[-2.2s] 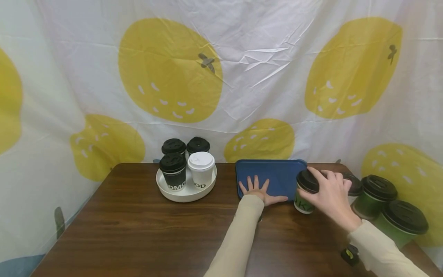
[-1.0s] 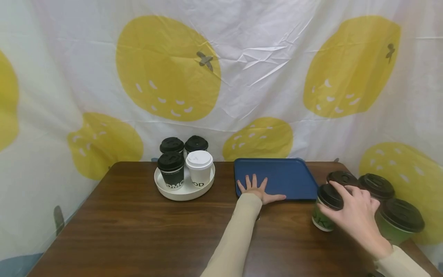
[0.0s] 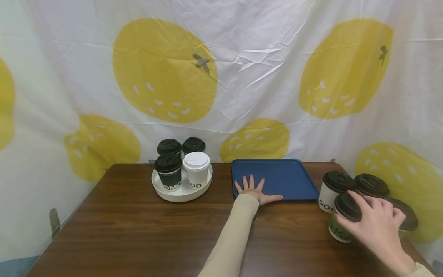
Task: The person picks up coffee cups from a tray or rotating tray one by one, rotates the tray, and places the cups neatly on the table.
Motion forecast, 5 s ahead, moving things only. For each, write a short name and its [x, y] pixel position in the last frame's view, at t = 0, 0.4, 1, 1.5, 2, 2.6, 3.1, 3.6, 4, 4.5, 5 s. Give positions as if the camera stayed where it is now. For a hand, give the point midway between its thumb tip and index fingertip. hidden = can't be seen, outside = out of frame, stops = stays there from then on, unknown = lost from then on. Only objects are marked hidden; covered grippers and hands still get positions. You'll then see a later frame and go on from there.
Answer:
green paper cup with black lid: [345, 218] [347, 218] [349, 218] [349, 218] [338, 235] stops
right hand: [330, 199] [333, 200] [334, 200] [334, 198] [321, 183] [257, 170] [216, 162] [195, 164] [187, 163] [185, 166] [184, 166]

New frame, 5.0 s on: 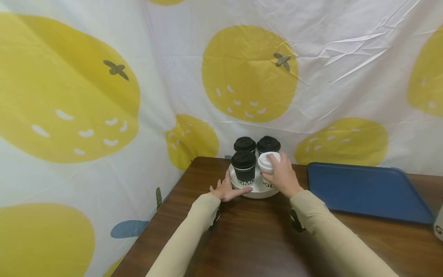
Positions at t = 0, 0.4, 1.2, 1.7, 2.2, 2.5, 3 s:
white paper cup with white lid: [269, 169] [268, 169] [269, 165] [275, 169] [284, 174] [290, 176] [300, 181]
right hand: [258, 163] [257, 164] [258, 160] [263, 163] [272, 167] [277, 169] [286, 173]

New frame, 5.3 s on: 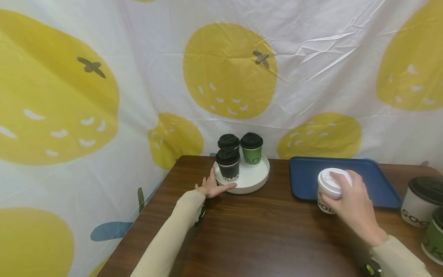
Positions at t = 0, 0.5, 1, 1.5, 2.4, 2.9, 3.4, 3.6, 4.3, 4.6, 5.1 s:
white paper cup with white lid: [332, 190] [341, 193] [351, 195] [360, 198] [373, 200] [378, 202] [382, 202] stops
right hand: [315, 182] [323, 185] [333, 186] [340, 187] [354, 188] [359, 189] [363, 191] [363, 189] [266, 170] [242, 161] [222, 158]

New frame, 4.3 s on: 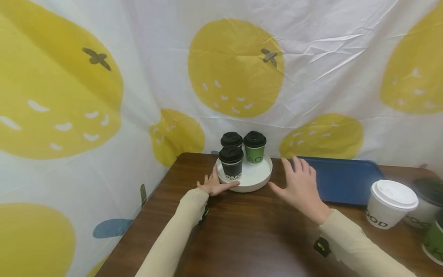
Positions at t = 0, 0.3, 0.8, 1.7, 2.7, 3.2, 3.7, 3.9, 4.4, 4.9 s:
black paper cup with black lid: [231, 162] [231, 162] [230, 164] [231, 164] [238, 167] [242, 164] [247, 165] [249, 166] [252, 167] [254, 168]
right hand: [270, 168] [245, 159] [225, 156] [222, 158] [228, 161] [232, 158] [237, 158] [238, 158] [241, 161] [243, 162]

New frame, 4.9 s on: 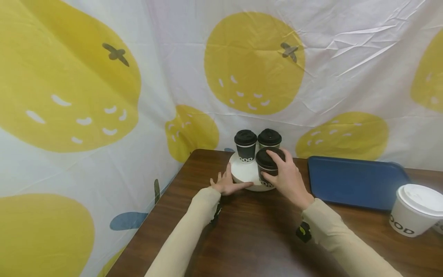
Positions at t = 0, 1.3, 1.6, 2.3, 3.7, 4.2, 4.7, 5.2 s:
black paper cup with black lid: [269, 167] [279, 172] [282, 173] [287, 177] [296, 184] [300, 187] [305, 189] [311, 191]
right hand: [258, 161] [267, 165] [270, 166] [274, 169] [284, 174] [287, 177] [292, 178] [297, 181]

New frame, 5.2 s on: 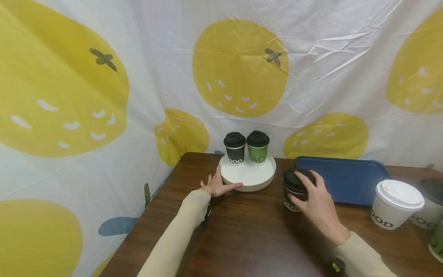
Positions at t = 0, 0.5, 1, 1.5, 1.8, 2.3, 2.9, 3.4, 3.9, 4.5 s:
black paper cup with black lid: [297, 190] [303, 193] [310, 195] [317, 198] [321, 199] [330, 203] [336, 207] [344, 211] [358, 219] [382, 229]
right hand: [284, 180] [290, 183] [296, 185] [303, 188] [307, 190] [315, 193] [321, 196] [329, 200] [342, 207] [365, 215]

